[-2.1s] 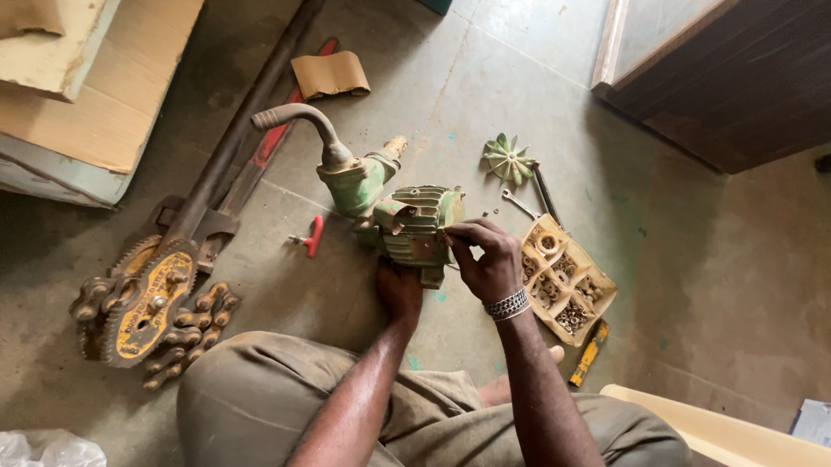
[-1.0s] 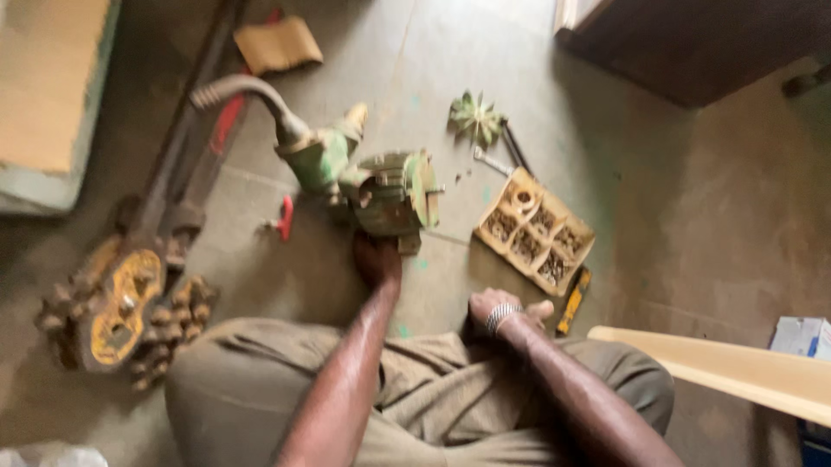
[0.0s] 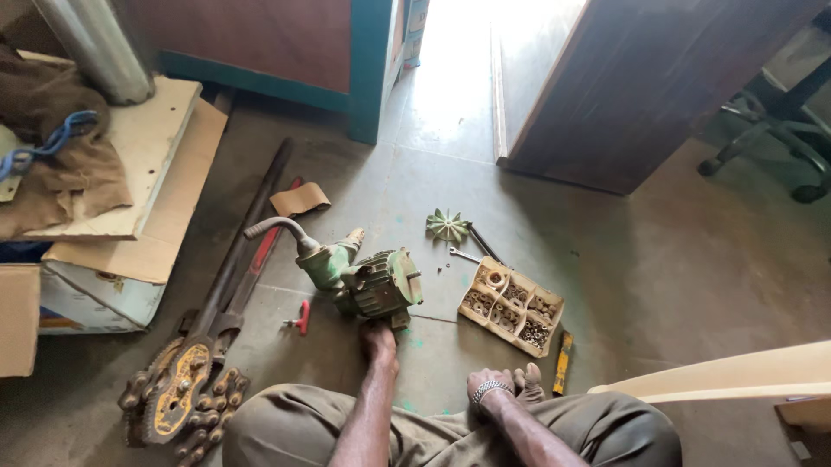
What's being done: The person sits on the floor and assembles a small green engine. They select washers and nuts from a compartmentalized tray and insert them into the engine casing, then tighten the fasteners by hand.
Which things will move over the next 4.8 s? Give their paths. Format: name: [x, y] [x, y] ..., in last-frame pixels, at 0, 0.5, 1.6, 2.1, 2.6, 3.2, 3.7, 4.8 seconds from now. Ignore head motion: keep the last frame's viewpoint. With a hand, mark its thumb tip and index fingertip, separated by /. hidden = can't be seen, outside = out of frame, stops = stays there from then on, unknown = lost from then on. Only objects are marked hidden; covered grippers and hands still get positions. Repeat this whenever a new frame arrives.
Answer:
left hand: [380, 319]/[372, 316] [354, 289]/[341, 271] [376, 279]/[374, 268] stops
right hand: [476, 391]/[477, 387] [456, 365]/[452, 363] [399, 279]/[396, 270] [396, 276]/[394, 269] [399, 279]/[396, 271] [398, 275]/[393, 267] stops

